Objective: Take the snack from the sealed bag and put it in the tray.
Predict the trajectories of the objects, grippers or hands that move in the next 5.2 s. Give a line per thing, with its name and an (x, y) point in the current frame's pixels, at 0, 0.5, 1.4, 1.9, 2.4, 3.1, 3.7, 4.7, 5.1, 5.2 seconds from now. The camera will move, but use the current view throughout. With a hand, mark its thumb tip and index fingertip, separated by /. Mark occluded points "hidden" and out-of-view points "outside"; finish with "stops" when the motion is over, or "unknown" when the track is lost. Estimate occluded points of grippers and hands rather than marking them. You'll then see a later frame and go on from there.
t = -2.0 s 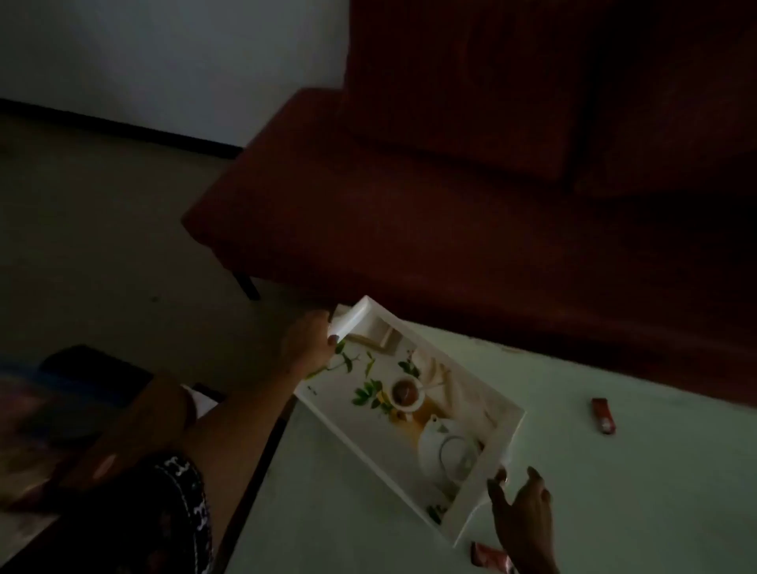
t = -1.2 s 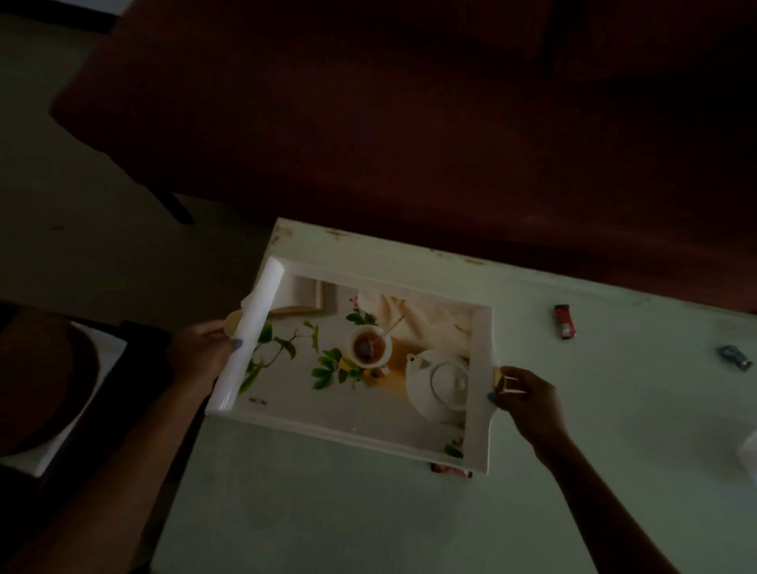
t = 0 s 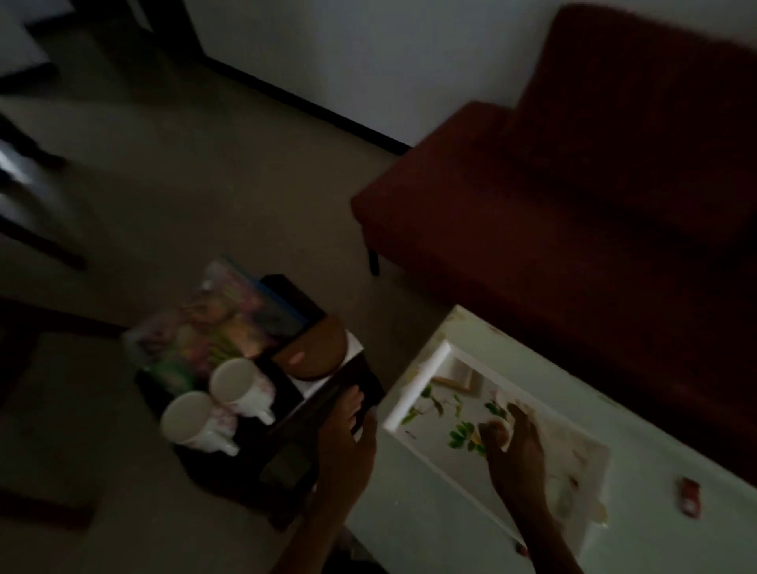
clear zip bag with blue seal: (213, 325) (213, 325) (221, 289) (424, 271) (573, 473) (612, 502) (578, 530) (623, 539) (567, 512) (553, 474)
pink snack packet: hidden hidden hidden hidden hidden hidden hidden (580, 482) (616, 469) (754, 458)
black and orange snack packet: hidden (151, 303) (165, 254) hidden hidden hidden hidden (688, 570) outside (592, 509)
green snack packet: (175, 373) (175, 373) (171, 304) hidden hidden hidden hidden hidden (561, 520) (542, 511)
left hand: (371, 410)/(358, 388) (125, 356)/(131, 353) (145, 318)/(154, 325) (416, 225)/(413, 243) (621, 465)/(593, 458) (640, 544)/(626, 559) (632, 524)/(581, 506) (603, 528)/(606, 466) (546, 489)/(542, 447) (526, 474)/(527, 435)
right hand: (482, 425)/(509, 408) (280, 314)/(296, 301) (255, 243)/(260, 244) (422, 256)/(410, 270) (642, 480)/(615, 489) (648, 551)/(635, 551) (655, 557)/(656, 551) (558, 487)/(577, 506) (647, 451)/(656, 479) outside

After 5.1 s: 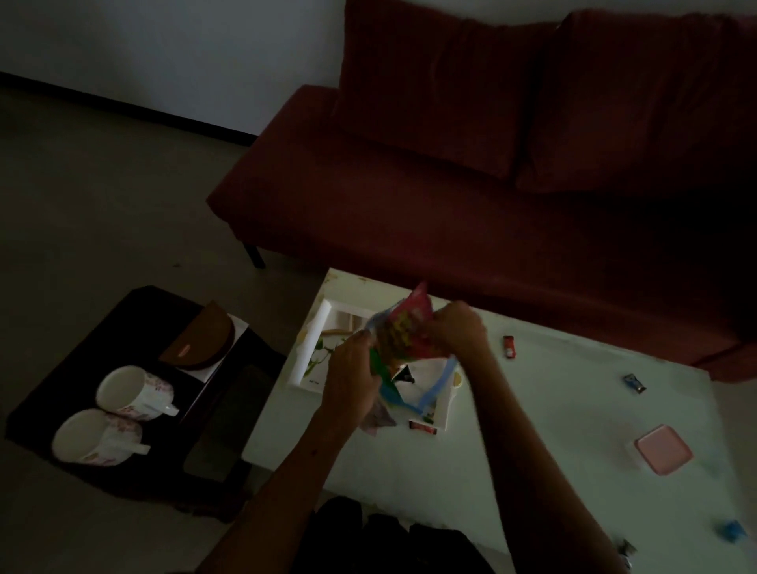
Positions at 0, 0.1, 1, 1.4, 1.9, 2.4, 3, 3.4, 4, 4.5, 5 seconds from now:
clear zip bag with blue seal: (408, 373) (395, 353) (391, 368) (407, 380) (399, 379) (373, 342) (367, 336) (380, 350) (410, 392) (388, 395) (355, 354)
pink snack packet: (408, 325) (452, 286) (449, 393) (446, 382) stops
black and orange snack packet: (402, 374) (380, 347) (377, 357) (392, 367) (409, 348) (449, 310) (441, 338) (446, 342) (438, 334) stops
green snack packet: (381, 367) (369, 367) (364, 381) (379, 386) (378, 376) (358, 350) (352, 345) (360, 356) (384, 400) (385, 363) (462, 322)
left hand: (374, 355)/(370, 332) (359, 350)/(358, 328) (354, 376)/(346, 342) (375, 382)/(367, 347) (367, 384)/(358, 352) (348, 352)/(336, 325) (323, 346)/(319, 323) (339, 353)/(331, 324) (367, 379)/(359, 354) (363, 387)/(351, 355) (320, 359)/(308, 328)
right hand: (421, 308)/(435, 325) (457, 283)/(466, 295) (464, 376)/(483, 377) (387, 364)/(402, 374) (416, 347)/(431, 354) (468, 314)/(471, 322) (452, 341)/(462, 347) (463, 316)/(475, 315) (366, 391)/(372, 387) (404, 347)/(403, 345) (477, 321)/(481, 317)

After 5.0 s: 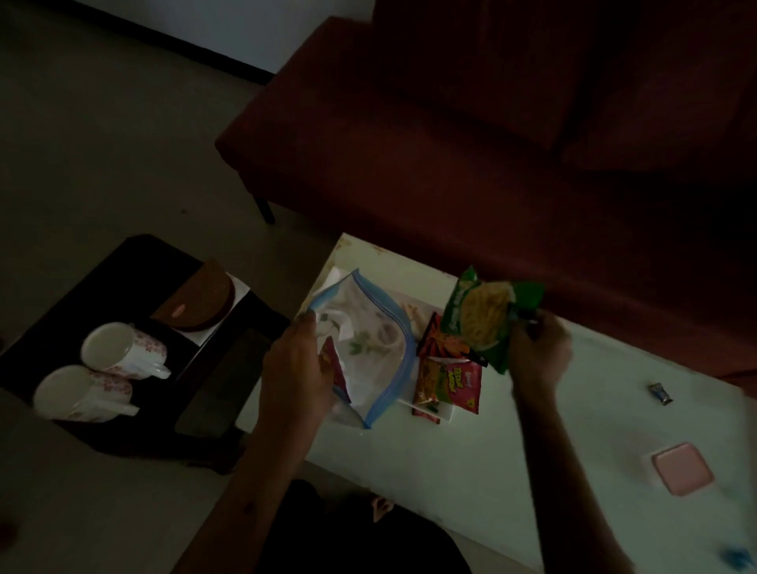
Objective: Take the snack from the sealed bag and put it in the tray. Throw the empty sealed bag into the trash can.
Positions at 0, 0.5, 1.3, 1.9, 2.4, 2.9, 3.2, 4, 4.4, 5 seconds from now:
clear zip bag with blue seal: (364, 347) (373, 357) (405, 366) (347, 332) (358, 330) (409, 364) (403, 389) outside outside outside
green snack packet: (488, 316) (442, 373) (430, 375) stops
pink snack packet: (335, 367) (351, 376) (362, 354) (452, 282) (429, 319) (431, 333) stops
left hand: (324, 348)/(312, 311) (323, 358)/(316, 322) (357, 371)/(351, 331) (299, 343)/(292, 307) (313, 337)/(310, 302) (350, 358)/(360, 339) (379, 359)/(380, 365) outside outside outside
right hand: (509, 320)/(514, 315) (448, 369)/(448, 370) (352, 349)/(363, 362) (449, 293)/(457, 292) (434, 321)/(454, 315) (446, 343)/(411, 338) (417, 351)/(401, 347) outside outside outside

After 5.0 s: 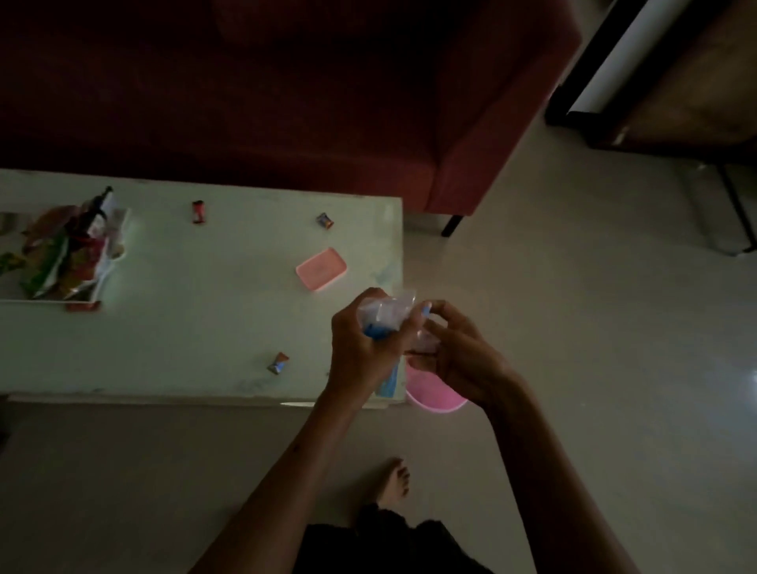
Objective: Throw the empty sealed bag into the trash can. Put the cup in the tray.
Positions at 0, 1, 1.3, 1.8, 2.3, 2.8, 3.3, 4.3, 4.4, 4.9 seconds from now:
clear zip bag with blue seal: (393, 331) (449, 354) (433, 369) (433, 369) (433, 369) (433, 369) (433, 369) hidden hidden hidden
left hand: (435, 312)/(411, 314) (426, 318)/(433, 330) (423, 335)/(436, 343) (396, 322)/(394, 320) (197, 298)/(195, 284) outside outside outside outside outside
right hand: (418, 320)/(409, 307) (454, 366)/(460, 355) (433, 380)/(432, 364) (444, 329)/(442, 325) (325, 270)/(334, 253) outside outside outside outside outside

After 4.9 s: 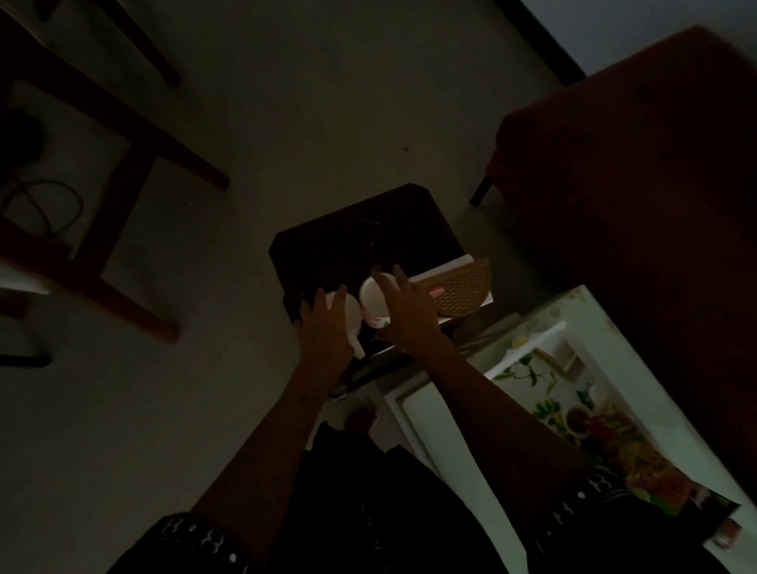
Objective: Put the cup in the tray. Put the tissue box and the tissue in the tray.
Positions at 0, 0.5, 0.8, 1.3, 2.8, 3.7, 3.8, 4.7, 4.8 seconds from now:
white floral cup: (380, 299) (377, 300) (407, 311) (555, 383) (585, 397) (595, 399) stops
white floral cup: (343, 317) (343, 318) (367, 339) (492, 397) (557, 425) stops
brown semicircular tissue holder: (457, 288) (457, 288) (457, 288) (457, 288) (457, 288) (457, 287) (457, 288) (476, 276) (495, 287)
left hand: (358, 345)/(339, 284) (349, 322)/(342, 301) (380, 347)/(372, 316) (513, 418)/(513, 371) (573, 455)/(568, 394) (460, 310)/(458, 292) (458, 307)/(457, 287) (475, 282)/(467, 278) (496, 291)/(485, 290)
right hand: (374, 331)/(377, 271) (369, 321)/(366, 274) (401, 332)/(402, 283) (562, 417)/(556, 356) (594, 427)/(585, 371) (472, 309)/(475, 314) (463, 304)/(466, 310) (499, 273)/(506, 279) (512, 292)/(528, 297)

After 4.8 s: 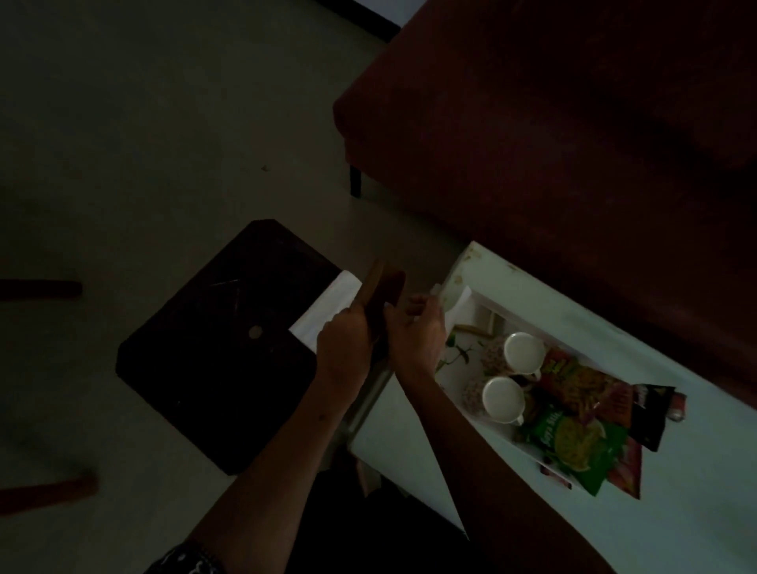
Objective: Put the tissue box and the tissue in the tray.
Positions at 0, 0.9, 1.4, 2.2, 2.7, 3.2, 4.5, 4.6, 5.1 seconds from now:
brown semicircular tissue holder: (378, 298) (472, 344) (472, 345) (465, 351) (465, 351) (465, 351) (472, 364) stops
white folded tissues: (326, 310) (326, 310) (326, 310) (346, 318) (348, 321) (439, 333) (471, 357) stops
left hand: (371, 312)/(364, 312) (470, 349)/(465, 359) (468, 345)/(462, 353) (339, 318)/(304, 299) (334, 323)/(312, 312) (424, 348)/(421, 337) (455, 382)/(457, 381) (450, 386)/(454, 386) (442, 364)/(430, 360)
right hand: (387, 304)/(408, 300) (478, 351)/(485, 347) (478, 350)/(477, 353) (352, 324)/(366, 331) (351, 333)/(364, 334) (440, 348)/(445, 347) (493, 390)/(488, 380) (521, 402)/(519, 392) (669, 502)/(665, 496)

